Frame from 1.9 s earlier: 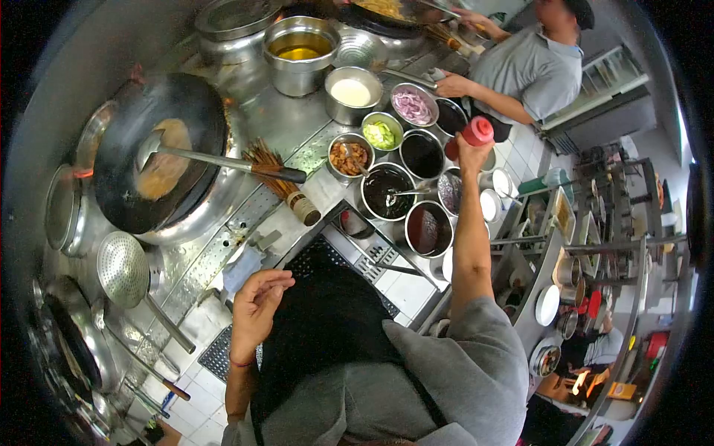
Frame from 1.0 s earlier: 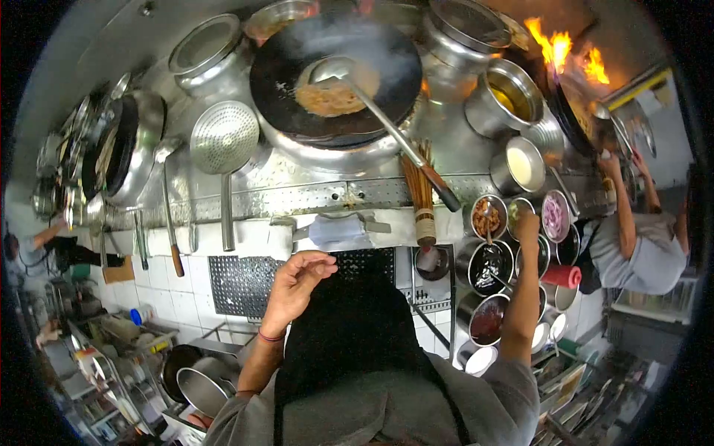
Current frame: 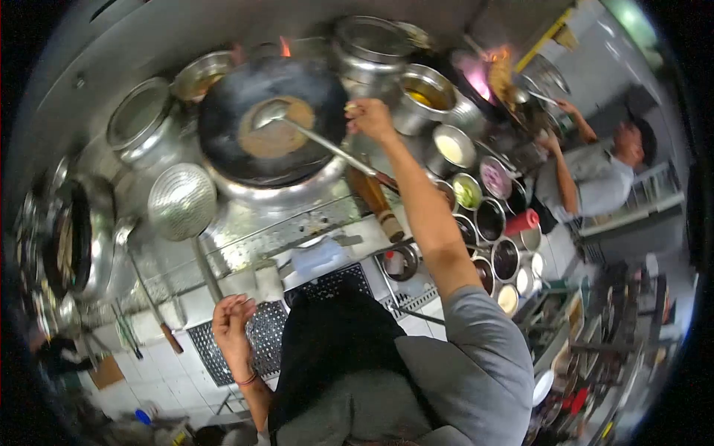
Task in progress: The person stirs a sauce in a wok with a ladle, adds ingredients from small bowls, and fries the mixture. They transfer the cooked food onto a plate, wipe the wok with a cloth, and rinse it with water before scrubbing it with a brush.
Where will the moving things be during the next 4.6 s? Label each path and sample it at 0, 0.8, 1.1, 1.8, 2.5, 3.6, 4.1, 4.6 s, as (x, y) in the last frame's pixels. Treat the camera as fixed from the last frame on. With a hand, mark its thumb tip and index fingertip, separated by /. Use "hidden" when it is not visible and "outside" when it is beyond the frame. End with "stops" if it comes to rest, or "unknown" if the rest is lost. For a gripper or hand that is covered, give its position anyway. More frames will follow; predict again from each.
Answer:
long steel ladle with wooden grip: (326, 144) (326, 144) (326, 144) (326, 144) (334, 162) (322, 171) (325, 173) (326, 175)
left hand: (235, 305)/(237, 297) (254, 283)/(254, 277) (260, 271)/(261, 267) (255, 280)/(257, 275) (292, 177)/(285, 177) (296, 188)/(288, 194) (294, 192)/(287, 194) (294, 180)/(287, 184)
right hand: (351, 113)/(345, 106) (467, 189)/(467, 188) (437, 206)/(435, 202) (407, 147)/(414, 146) (326, 191)/(328, 187) (325, 182)/(324, 196) (316, 191)/(311, 201) (361, 214)/(348, 188)

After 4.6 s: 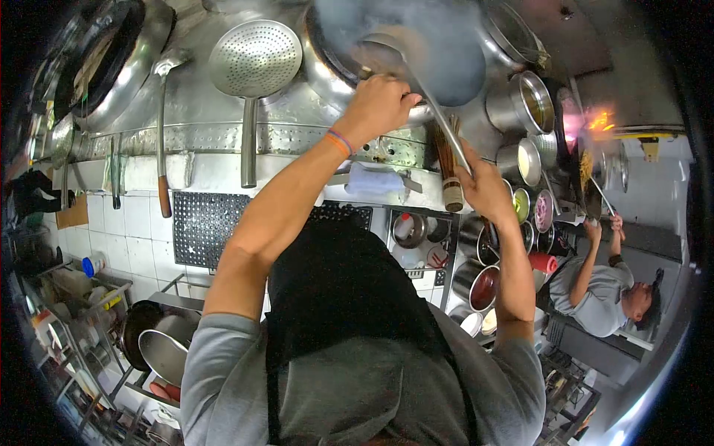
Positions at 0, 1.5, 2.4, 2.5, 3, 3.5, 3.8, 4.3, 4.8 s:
long steel ladle with wooden grip: (436, 114) (460, 118) (444, 107) (446, 103) outside outside outside outside outside
left hand: (417, 98)/(404, 97) (419, 96)/(405, 94) (417, 96)/(404, 95) (421, 96)/(410, 96) (304, 134)/(312, 116) (157, 165)/(163, 159) (122, 199)/(127, 192) (121, 187)/(123, 179) (98, 168)/(98, 163)
right hand: (460, 169)/(461, 139) (480, 173)/(483, 145) (466, 129)/(457, 129) (477, 120)/(467, 123) outside outside outside outside outside

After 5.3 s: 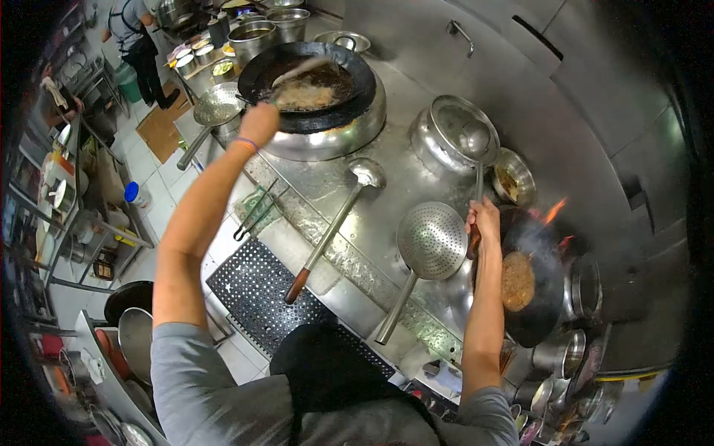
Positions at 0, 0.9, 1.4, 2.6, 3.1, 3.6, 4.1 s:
long steel ladle with wooden grip: (479, 190) (485, 189) (488, 182) (495, 216) (543, 342) (524, 417) (522, 414)
wire mesh strainer with green-banded handle: (292, 74) (312, 60) (283, 62) (314, 94) stops
left hand: (270, 115)/(267, 118) (254, 113)/(262, 104) (246, 115)/(247, 114) (322, 217)/(324, 198) (427, 313)/(430, 309) (456, 354)/(458, 350) (438, 343)/(442, 341)
right hand: (473, 201)/(473, 202) (476, 212)/(476, 205) (476, 199)/(479, 191) (488, 237)/(499, 220) (516, 369)/(526, 358) (514, 418)/(515, 420) (505, 419)/(514, 417)

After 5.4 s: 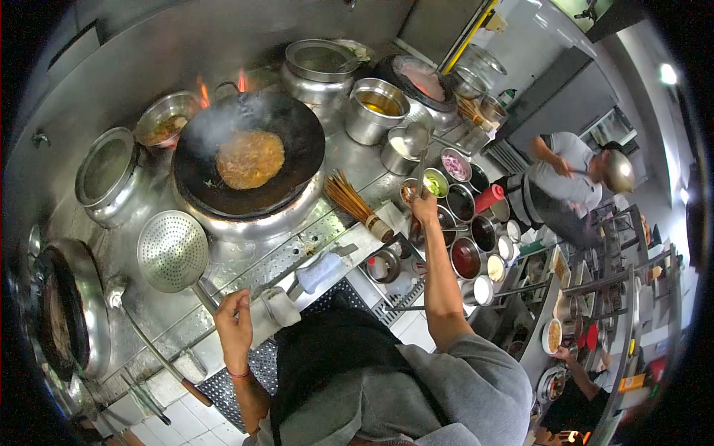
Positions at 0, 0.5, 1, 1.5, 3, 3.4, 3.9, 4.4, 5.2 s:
long steel ladle with wooden grip: (421, 178) (420, 175) (431, 181) (307, 166) (308, 179) (310, 178) (313, 176) (316, 174) (335, 148)
black wok: (250, 154) (250, 154) (250, 154) (246, 154) (249, 148) (247, 135) (234, 148) (245, 150) (248, 163)
left hand: (244, 299)/(246, 292) (244, 298)/(247, 292) (258, 277)/(258, 267) (298, 203)/(288, 198) (293, 198)/(290, 199) (293, 183)/(286, 190) (287, 184)/(280, 181) (291, 201)/(288, 205) (298, 197)/(288, 208)
right hand: (414, 192)/(413, 187) (417, 186)/(414, 190) (439, 192)/(440, 202) (320, 193)/(315, 174) (358, 195)/(336, 175) (303, 175)/(286, 166) (256, 205)/(239, 198) (360, 198)/(345, 176) (377, 202)/(373, 177)

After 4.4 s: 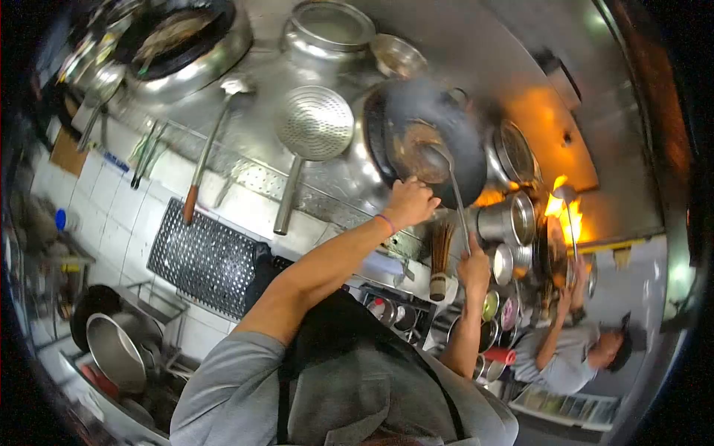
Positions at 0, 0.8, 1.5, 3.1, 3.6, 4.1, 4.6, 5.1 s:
long steel ladle with wooden grip: (461, 212) (490, 213) (457, 219) (445, 248) (445, 246) (451, 237) (466, 249) (471, 256)
black wok: (430, 143) (434, 153) (431, 147) (433, 165) (438, 158) (421, 161) (439, 200) (421, 184)
white cloth: hidden hidden hidden (355, 160) (398, 163) (403, 183) (420, 200) (394, 198)
left hand: (434, 205)/(426, 205) (456, 210)/(441, 207) (428, 206)/(425, 198) (367, 149)/(373, 163) (415, 161)/(404, 183) (409, 199)/(409, 197) (433, 189)/(437, 198) (408, 193)/(409, 202)
right hand: (465, 256)/(472, 234) (472, 270)/(487, 254) (426, 265)/(431, 260) (414, 284)/(425, 271) (409, 276)/(424, 268) (421, 271)/(434, 264) (439, 274)/(448, 264) (441, 282)/(450, 270)

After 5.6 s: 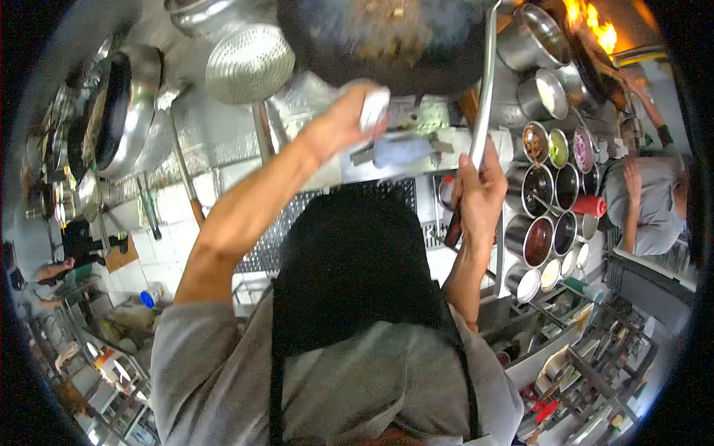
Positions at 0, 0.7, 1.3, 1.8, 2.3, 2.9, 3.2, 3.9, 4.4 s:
long steel ladle with wooden grip: (485, 100) (500, 89) (487, 34) (443, 82) (462, 196) (432, 427) outside outside outside
black wok: (385, 31) (386, 19) (391, 28) (391, 31) (440, 85) (462, 321) (426, 363) (422, 365) (418, 360)
white cloth: (374, 109) (368, 92) (373, 92) (356, 111) (354, 155) (384, 325) (380, 355) (381, 366) (373, 355)
left hand: (378, 83)/(381, 95) (373, 68)/(378, 77) (381, 83)/(382, 88) (366, 95)/(366, 105) (368, 150)/(371, 152) (388, 327)/(381, 328) (383, 358)/(379, 358) (384, 368)/(379, 366) (378, 358)/(372, 357)
right hand: (464, 158)/(472, 137) (476, 141)/(481, 124) (477, 24)/(483, 36) (457, 86)/(434, 85) (452, 201)/(446, 211) (413, 434)/(426, 423) outside outside (336, 443)/outside

